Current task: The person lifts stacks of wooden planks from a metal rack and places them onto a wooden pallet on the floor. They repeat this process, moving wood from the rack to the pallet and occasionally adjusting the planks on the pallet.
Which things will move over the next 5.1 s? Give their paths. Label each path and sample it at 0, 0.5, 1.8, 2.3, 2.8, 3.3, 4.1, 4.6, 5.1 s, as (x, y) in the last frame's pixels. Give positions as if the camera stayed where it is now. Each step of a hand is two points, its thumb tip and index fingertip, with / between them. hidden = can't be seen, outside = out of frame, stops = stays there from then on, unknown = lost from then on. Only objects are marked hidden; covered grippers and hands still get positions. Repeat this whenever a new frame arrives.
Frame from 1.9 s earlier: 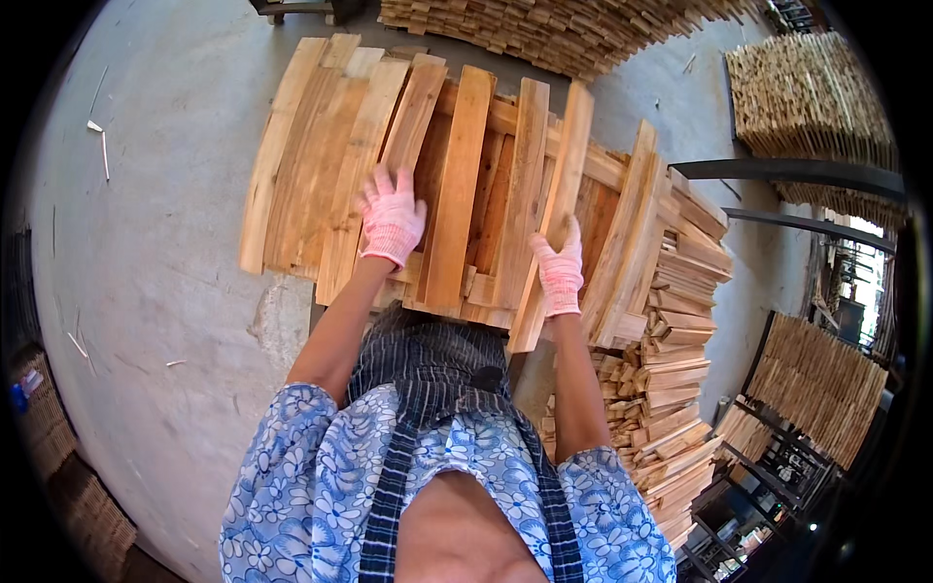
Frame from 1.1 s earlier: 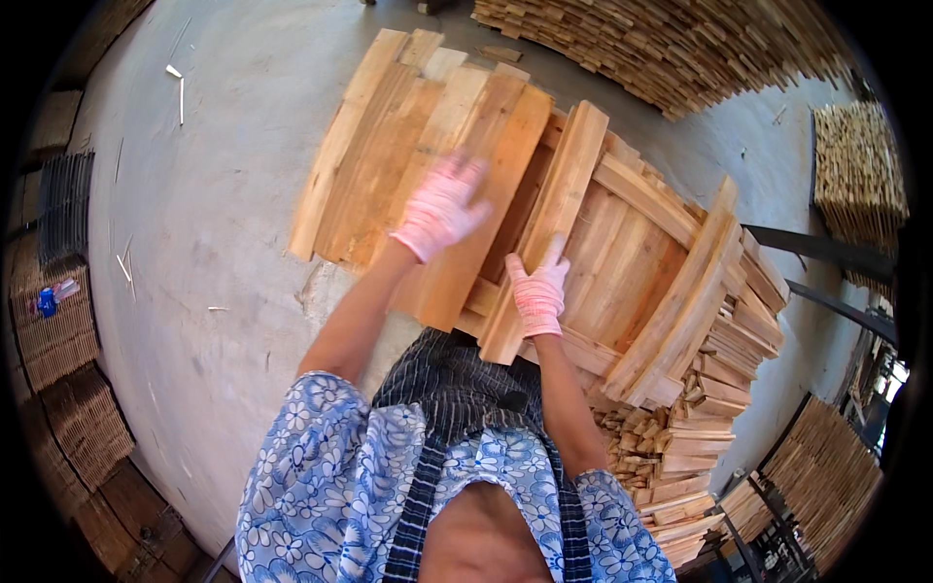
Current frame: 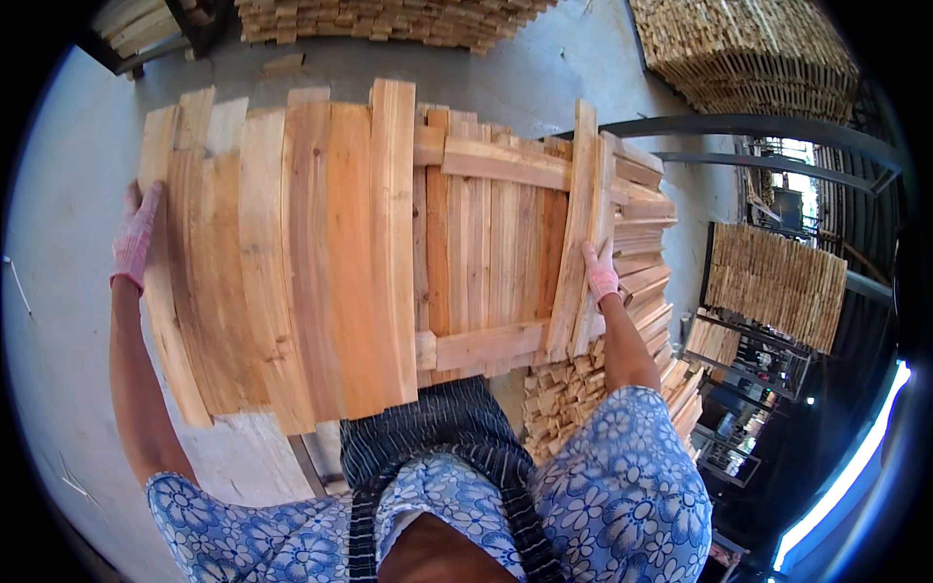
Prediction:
light wooden plank: (577, 233) (574, 230) (423, 217) stops
small bundle of planks: hidden hidden hidden (677, 201) (657, 197) (659, 208) (669, 230) (499, 227) (291, 267)
pale flat plank: hidden hidden hidden hidden (634, 266) (642, 263) (667, 231) (508, 250) (534, 203)
left hand: (147, 185)/(133, 183) (135, 202)/(120, 187) (290, 108)/(285, 69) (634, 232)/(643, 209) (609, 219)/(616, 182) (641, 239)/(620, 201) (664, 286)/(640, 216) (496, 278)/(461, 211) (304, 314)/(241, 253)
right hand: (583, 243)/(612, 238) (566, 247)/(606, 228) (484, 241)/(486, 207) (609, 251)/(614, 248) (616, 269)/(632, 289) (629, 262)/(640, 278) (676, 240)/(656, 221) (496, 215)/(537, 216) (522, 166)/(572, 145)

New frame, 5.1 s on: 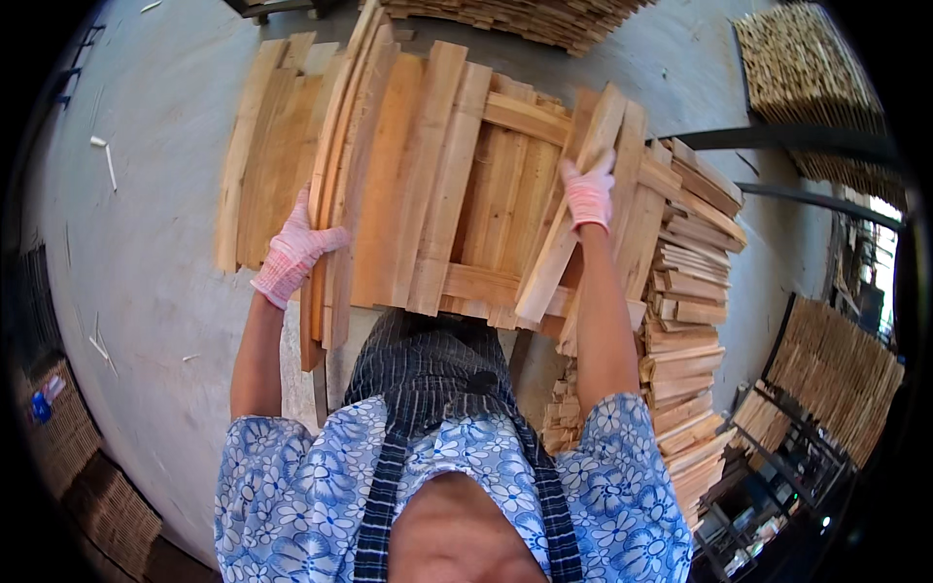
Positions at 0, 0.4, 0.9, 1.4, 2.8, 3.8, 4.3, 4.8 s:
light brown plank: (615, 219) (615, 219) (615, 219) (615, 219) (578, 195) hidden hidden hidden
small bundle of planks: (338, 182) (326, 198) (365, 202) (386, 189) (363, 167) hidden hidden hidden
pale flat plank: (573, 204) (520, 194) (473, 179) (483, 201) hidden hidden hidden hidden
pair of wooden planks: hidden hidden hidden hidden (714, 207) (710, 214) (718, 234) (691, 252)
left hand: (344, 232)/(314, 184) (350, 241)/(309, 200) (385, 218)/(361, 182) (411, 229)/(372, 184) (350, 162)/(326, 132) (635, 207)/(660, 190) (666, 242)/(655, 224) (658, 256)/(638, 233)
right hand: (564, 168)/(615, 157) (498, 179)/(549, 145) (444, 155)/(484, 116) (464, 183)/(509, 145) (514, 198)/(561, 171) (644, 283)/(659, 292) (664, 279)/(671, 286) (629, 273)/(649, 262)

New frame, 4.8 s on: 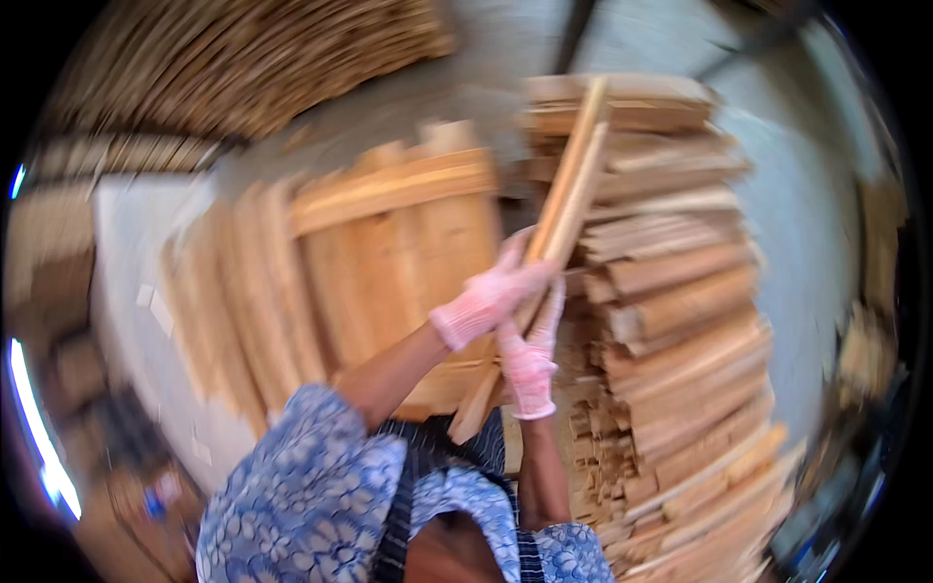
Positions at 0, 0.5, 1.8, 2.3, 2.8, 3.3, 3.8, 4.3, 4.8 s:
pair of wooden planks: (542, 255) (287, 294) hidden hidden hidden hidden hidden hidden hidden
bundle of mixed planks: (620, 105) (620, 105) (613, 109) (630, 127) (633, 137) (657, 197) (613, 304) (630, 319) (476, 287)
left hand: (539, 269)/(529, 240) (232, 315)/(200, 299) (532, 65)/(516, 70) (576, 117)/(551, 110) (594, 105)/(566, 105) (634, 228)/(615, 236) (616, 331)/(590, 298) (558, 421)/(545, 335) (439, 339)/(396, 307)
right hand: (502, 309)/(559, 272) (305, 321)/(329, 274) (610, 230)/(639, 222) (625, 178)/(636, 185) (600, 144)/(621, 183) (669, 248)/(639, 241) (631, 341)/(619, 328) (605, 417)/(645, 378) (500, 338)/(545, 297)

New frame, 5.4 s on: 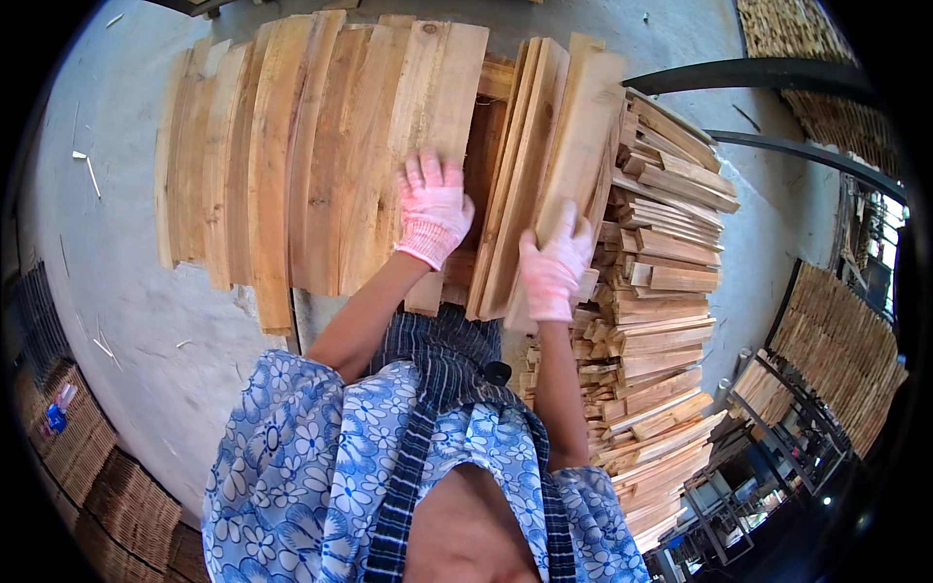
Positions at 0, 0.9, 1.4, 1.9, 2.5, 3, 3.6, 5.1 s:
thin wood strip: hidden hidden (369, 183) (138, 219) stops
left hand: (470, 197)/(452, 157) (382, 193)/(347, 146) (354, 178)/(352, 160) (204, 200)/(196, 183) (290, 172)/(291, 152) (536, 194)/(511, 146) (291, 160)/(257, 121) (257, 175)/(223, 136)
right hand: (533, 236)/(574, 204) (496, 211)/(532, 187) (510, 220)/(555, 197) (553, 211)/(601, 189) (361, 182)/(402, 128) (556, 243)/(616, 199) (502, 195)/(548, 172) (577, 202)/(601, 185)

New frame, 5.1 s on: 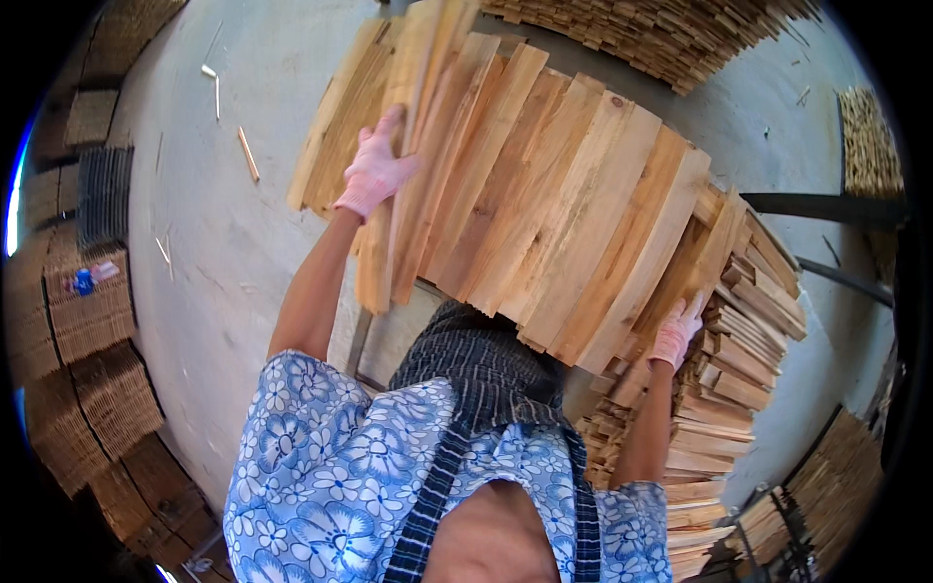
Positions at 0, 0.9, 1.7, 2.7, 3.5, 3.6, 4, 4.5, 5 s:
golden wooden slat: hidden (442, 117) (401, 332) (462, 360) (350, 277) (351, 280) (334, 301) (388, 226) (370, 216)
tan wooden slat: hidden (508, 177) (586, 178) (594, 55) (485, 12) (485, 16) (441, 40) (455, 39) (454, 45)
left hand: (422, 163)/(400, 111) (459, 155)/(433, 124) (382, 316)/(403, 312) (470, 365)/(486, 351) (351, 266)/(363, 259) (353, 271)/(362, 262) (328, 288)/(340, 293) (386, 234)/(382, 257) (358, 223)/(372, 186)
right hand: (678, 297)/(701, 288) (482, 172)/(529, 137) (544, 171)/(555, 121) (594, 70)/(590, 41) (467, 21)/outside (467, 23)/outside (442, 55)/(433, 16) (458, 64)/(451, 25) (452, 284)/(446, 230)

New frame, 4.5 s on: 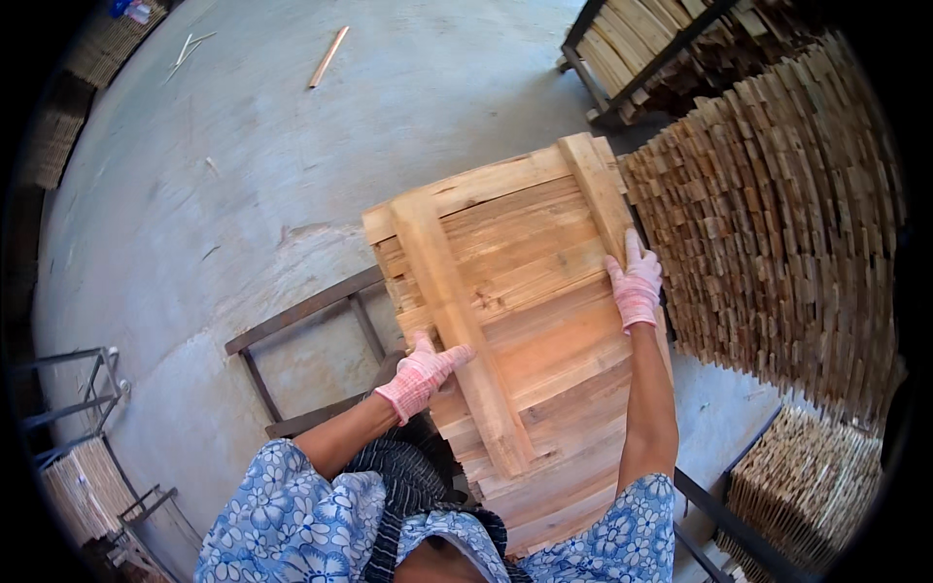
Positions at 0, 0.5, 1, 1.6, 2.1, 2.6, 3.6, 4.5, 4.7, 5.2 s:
golden wooden slat: (459, 335) (452, 315) (515, 408) hidden hidden hidden hidden hidden hidden (521, 478)
tan wooden slat: (622, 248) (633, 281) stops
large bundle of planks: hidden hidden hidden (596, 547) (595, 546) (595, 543) (590, 557) outside outside (633, 550)
left hand: (464, 354)/(424, 343) (439, 312)/(480, 301) (425, 296)/(469, 272) (565, 556)/(578, 542) (588, 512)/(610, 488) (588, 515)/(599, 488) (585, 545)/(587, 519) (563, 564)/(550, 554) (566, 575)/(558, 564) (603, 571)/(606, 520)
right hand: (604, 263)/(629, 232) (475, 418)/(500, 379) (468, 390)/(492, 359) (556, 554)/(551, 560) (581, 531)/(564, 550) (578, 541)/(552, 547) (572, 567)/(552, 570) outside outside outside/(584, 572)

